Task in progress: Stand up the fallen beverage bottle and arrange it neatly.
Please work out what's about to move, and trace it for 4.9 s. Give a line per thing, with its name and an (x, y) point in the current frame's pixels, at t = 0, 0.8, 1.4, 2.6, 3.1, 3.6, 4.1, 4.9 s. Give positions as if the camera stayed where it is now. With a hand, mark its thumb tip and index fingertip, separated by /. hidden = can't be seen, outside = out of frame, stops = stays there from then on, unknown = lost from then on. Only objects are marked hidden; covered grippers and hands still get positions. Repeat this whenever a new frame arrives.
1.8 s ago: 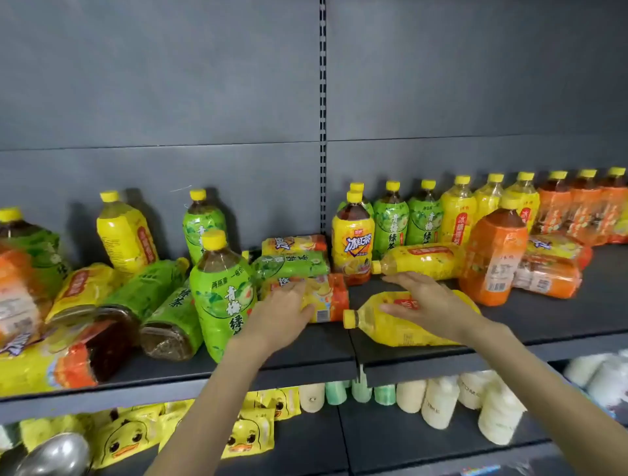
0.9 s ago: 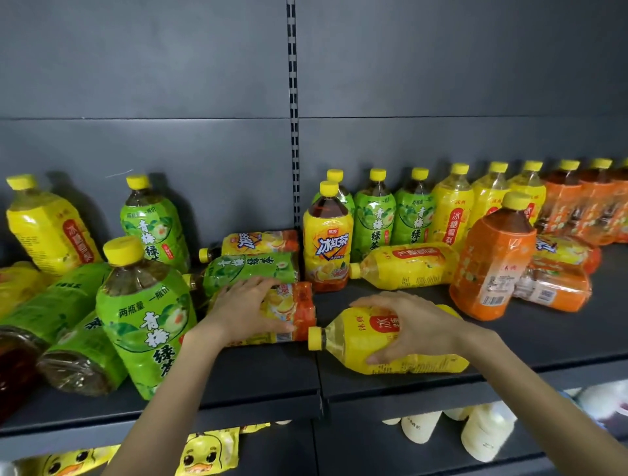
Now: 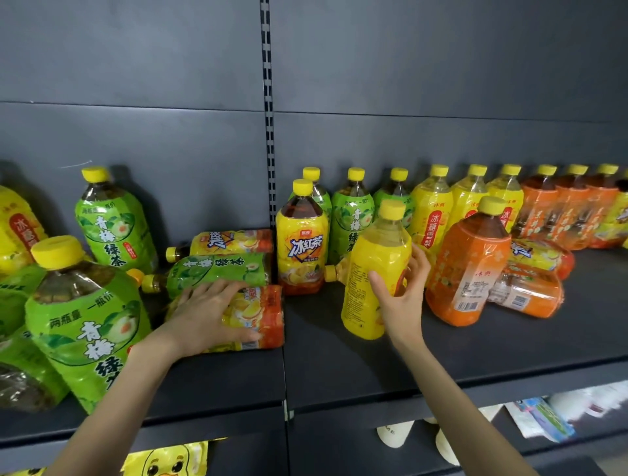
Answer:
iced tea bottle with yellow-red label: (231, 318) (214, 321) (227, 326) (306, 279) (311, 270) stops
green plum tea bottle: (86, 326) (92, 319) (98, 319) (101, 315) (91, 323) (72, 319) (68, 318) (76, 315)
green plum tea bottle: (213, 274) (213, 274) (213, 274) (213, 274) (213, 274) (219, 280) (220, 288) (156, 254)
left hand: (261, 336)/(253, 280) (152, 339)/(32, 327) (158, 338)/(31, 328) (160, 335)/(45, 323) (117, 303)/(64, 253) (113, 308)/(49, 255) (117, 310)/(42, 254) (122, 306)/(53, 254)
right hand: (370, 269)/(407, 239) (221, 327)/(218, 286) (196, 343)/(190, 283) (287, 300)/(335, 256) (216, 340)/(218, 302) (168, 274)/(176, 256) (176, 306)/(170, 264) (131, 250)/(152, 208)

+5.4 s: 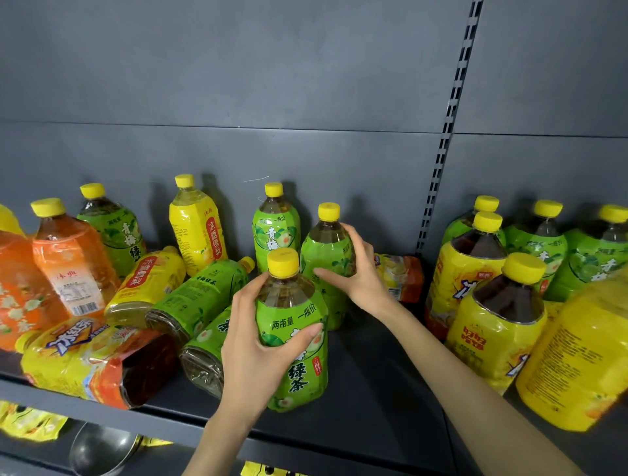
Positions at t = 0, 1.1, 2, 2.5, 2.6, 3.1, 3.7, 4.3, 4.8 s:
green plum tea bottle: (291, 334) (291, 332) (291, 332) (292, 331) (292, 331) (292, 334) (286, 335) (332, 322) (375, 300)
green plum tea bottle: (328, 267) (313, 256) stops
iced tea bottle with yellow-red label: (392, 277) (376, 276) (378, 271) (374, 249) (378, 247) (374, 248) (370, 231) stops
green plum tea bottle: (208, 353) (208, 353) (208, 353) (208, 353) (208, 353) (208, 353) (208, 353) (245, 338) (250, 337)
left hand: (325, 331)/(277, 272) (323, 330)/(272, 270) (322, 328)/(272, 269) (323, 325)/(273, 269) (323, 324)/(273, 269) (323, 330)/(274, 272) (232, 345)/(233, 307) (261, 340)/(233, 297) (278, 324)/(242, 285)
right hand: (314, 272)/(335, 225) (337, 262)/(345, 253) (344, 269)/(357, 237) (365, 234)/(387, 214) (371, 233)/(397, 217) (364, 251)/(398, 223) (269, 347)/(302, 272) (306, 334)/(361, 275) (346, 312)/(414, 265)

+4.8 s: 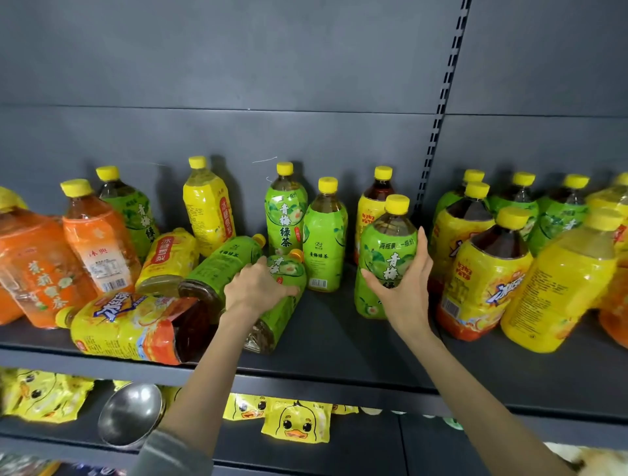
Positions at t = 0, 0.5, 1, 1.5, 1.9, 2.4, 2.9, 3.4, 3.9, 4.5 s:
green plum tea bottle: (275, 301) (272, 283) (302, 283) stops
green plum tea bottle: (223, 269) (223, 269) (223, 269) (223, 269) (223, 269) (223, 269) (223, 269) (224, 273) (234, 283) (206, 274)
iced tea bottle with yellow-red label: (135, 328) (135, 328) (135, 328) (135, 328) (135, 328) (135, 328) (135, 328) (148, 330) (148, 330) (139, 330)
left hand: (301, 287)/(263, 256) (291, 278)/(240, 243) (334, 301)/(266, 270) (309, 318)/(269, 281) (207, 391)/(193, 375) (31, 404)/(13, 385) (75, 312)/(61, 304) (106, 300)/(89, 295) (108, 304)/(92, 299) (90, 303)/(91, 296)
right hand: (362, 272)/(420, 227) (363, 269)/(422, 231) (364, 273)/(424, 232) (386, 306)/(419, 265) (381, 366)/(391, 350) (219, 391)/(238, 362) (196, 277)/(217, 253) (195, 262)/(232, 237) (213, 271)/(244, 238) (214, 261)/(240, 226)

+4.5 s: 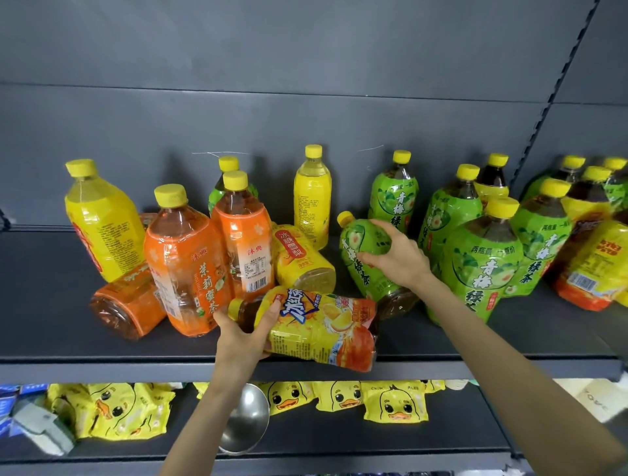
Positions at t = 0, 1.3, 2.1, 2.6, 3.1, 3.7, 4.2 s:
green plum tea bottle: (374, 265) (359, 217) (356, 213) stops
iced tea bottle with yellow-red label: (311, 327) (312, 328) (312, 332) (327, 303) (368, 264) (388, 249) (387, 248)
left hand: (282, 303)/(240, 297) (279, 306)/(241, 296) (284, 300)/(238, 292) (263, 294)/(224, 263) (227, 285)/(152, 257) (224, 287)/(151, 264) (223, 288)/(152, 262)
right hand: (357, 252)/(373, 215) (349, 243)/(382, 202) (288, 349)/(275, 278) (308, 314)/(316, 249) (356, 277)/(393, 226) (372, 267)/(419, 226) (312, 271)/(303, 249)

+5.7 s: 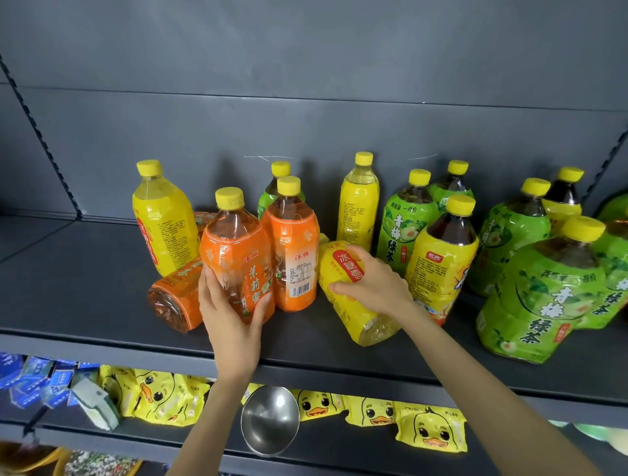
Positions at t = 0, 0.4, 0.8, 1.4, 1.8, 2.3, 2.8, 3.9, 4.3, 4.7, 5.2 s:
yellow pear drink bottle: (357, 292) (353, 255) (354, 238) (342, 226) (347, 223) (350, 196) stops
orange jasmine tea bottle: (237, 259) (238, 259) (237, 259) (238, 260) (262, 263) (309, 285) (321, 290) (311, 284) (310, 279) (309, 279) (313, 271)
orange jasmine tea bottle: (291, 245) (291, 245) (291, 245) (291, 245) (312, 242) (305, 220) (301, 234) stops
orange jasmine tea bottle: (180, 295) (180, 295) (180, 295) (180, 295) (180, 295) (180, 295) (180, 295) (192, 282) (176, 270) (124, 262) (103, 265)
left hand: (268, 291)/(204, 261) (268, 292)/(205, 263) (268, 292)/(207, 261) (268, 293)/(204, 261) (283, 297)/(230, 257) (313, 325)/(275, 268) (220, 333)/(206, 295) (240, 265)/(227, 238) (223, 260)/(203, 217) (178, 272)/(140, 224) (172, 281)/(104, 241)
right hand: (328, 282)/(347, 241) (339, 261)/(374, 218) (330, 263)/(378, 224) (340, 250)/(368, 217) (343, 246)/(358, 223) (349, 301)/(358, 274) (351, 336)/(375, 288) (275, 285)/(315, 239) (277, 284)/(315, 238) (277, 285)/(315, 241) (239, 284)/(250, 244)

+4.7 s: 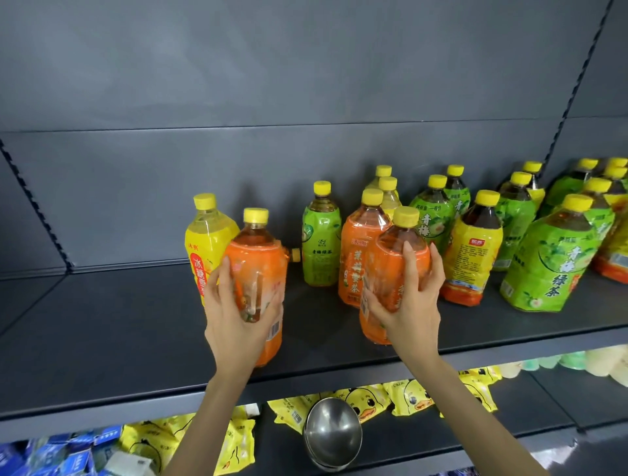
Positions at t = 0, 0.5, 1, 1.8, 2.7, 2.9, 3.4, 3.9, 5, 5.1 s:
orange jasmine tea bottle: (255, 290) (229, 298) (183, 293) (179, 288) (182, 294) (183, 294) (186, 293) (192, 296) (192, 296) hidden
orange jasmine tea bottle: (263, 253) (263, 253) (263, 253) (264, 256) (245, 225) (248, 219) (250, 228) stops
left hand: (279, 295)/(225, 256) (268, 306)/(197, 278) (216, 303)/(144, 274) (213, 297)/(137, 270) (211, 293)/(140, 270) (212, 293)/(140, 270) (219, 293)/(139, 270) (209, 354)/(160, 308) (480, 416)/(432, 398) (483, 391)/(457, 377)
right hand: (363, 289)/(407, 242) (348, 292)/(361, 253) (280, 291)/(290, 255) (259, 248)/(298, 240) (233, 226)/(269, 189) (233, 221)/(257, 175) (237, 222)/(241, 173) (289, 273)/(284, 252) outside outside

